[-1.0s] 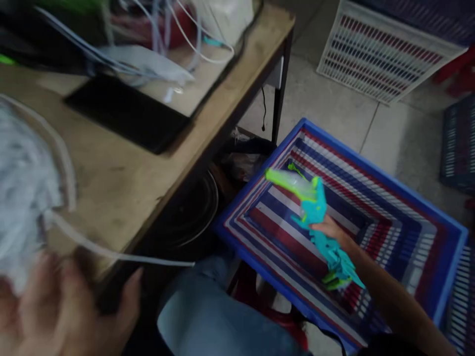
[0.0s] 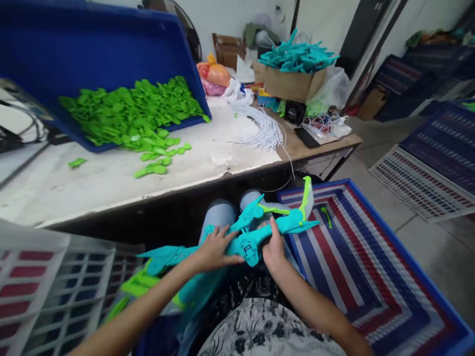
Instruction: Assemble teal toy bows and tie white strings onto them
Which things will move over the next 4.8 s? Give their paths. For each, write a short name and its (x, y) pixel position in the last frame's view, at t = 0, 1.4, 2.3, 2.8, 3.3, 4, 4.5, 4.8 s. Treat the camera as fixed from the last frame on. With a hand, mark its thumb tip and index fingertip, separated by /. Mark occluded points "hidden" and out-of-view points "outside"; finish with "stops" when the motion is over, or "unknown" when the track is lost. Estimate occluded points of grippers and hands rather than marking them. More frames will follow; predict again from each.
teal and green toy bow: (208, 240) (212, 226) (216, 226) (216, 226) (213, 227) (220, 214) (222, 213) (224, 212)
teal and green toy bow: (249, 245) (254, 266) (240, 242) (235, 247) (241, 247) stops
small green plastic cap: hidden hidden hidden hidden (173, 149) (187, 152) (213, 162) (217, 162)
left hand: (241, 257)/(239, 232) (236, 219)/(234, 210) unknown

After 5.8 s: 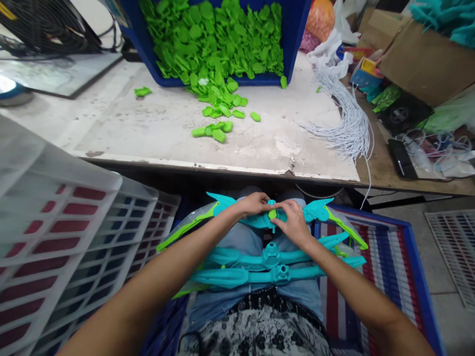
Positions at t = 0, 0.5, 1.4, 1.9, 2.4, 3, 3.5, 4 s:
small green plastic cap: (255, 117) (255, 117) (268, 140) (278, 151) (281, 218) (278, 217) (276, 215) (274, 214)
left hand: (278, 209)/(272, 205) (271, 208)/(271, 202) (277, 211)/(274, 206) (284, 210)/(277, 210) (282, 209)/(280, 208) (281, 216)/(279, 207) (282, 215)/(278, 208) (280, 216)/(281, 197)
right hand: (272, 217)/(272, 206) (269, 219)/(272, 205) (267, 139)/(261, 133) (275, 154)/(278, 151) (284, 223)/(277, 217) (277, 219)/(282, 206) (270, 221)/(279, 204) (308, 269)/(312, 273)

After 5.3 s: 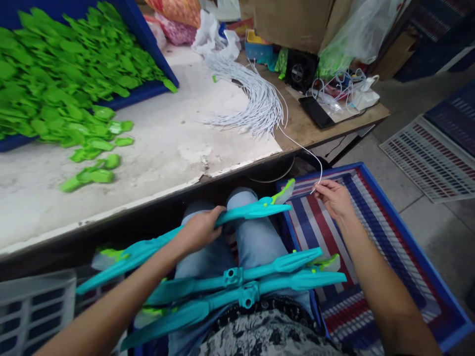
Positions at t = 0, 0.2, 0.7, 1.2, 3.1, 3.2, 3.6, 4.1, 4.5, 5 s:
teal and green toy bow: (208, 225) (208, 241) (213, 237) (206, 233) (204, 223) (206, 224) (193, 232) (223, 216) (222, 219) (191, 236)
white string: (304, 148) (303, 150) (298, 148) (301, 146) (203, 230) (220, 234) (211, 255) (142, 282) (146, 268) (137, 277)
left hand: (218, 224)/(227, 213) (217, 216)/(226, 213) (222, 239)/(232, 225) (225, 231)/(228, 224) unknown
right hand: (314, 186)/(316, 186) (313, 189)/(316, 188) (308, 196)/(310, 196) (307, 191)/(309, 192) (309, 207)/(317, 188) (308, 204)/(310, 189) (188, 253)/(176, 244) (203, 231)/(191, 226) (201, 232)/(192, 227) (203, 234)/(190, 230)

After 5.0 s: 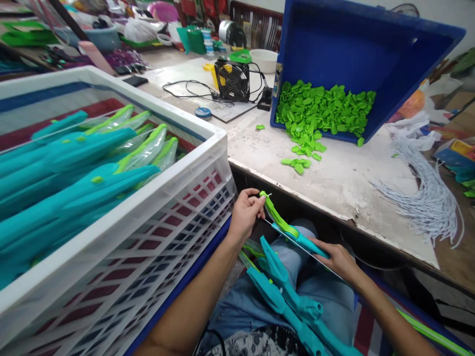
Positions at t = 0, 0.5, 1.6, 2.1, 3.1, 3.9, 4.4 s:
teal and green toy bow: (340, 262) (342, 276) (339, 268) (348, 276) (349, 282) (359, 281) (351, 269)
white string: (315, 259) (312, 256) (329, 250) (343, 261) (352, 278) (372, 298) (363, 253)
left hand: (268, 195)/(261, 194) (270, 203)/(266, 200) (272, 187)/(268, 188) (277, 194)/(272, 194) (283, 199)/(277, 202) (301, 192)/(297, 191) (301, 175)/(296, 176)
right hand: (314, 254)/(305, 239) (277, 200)/(274, 196) (274, 203)/(271, 206) (275, 192)/(269, 190) (282, 196)/(280, 198) (328, 267)/(331, 249) (331, 263)/(334, 248)

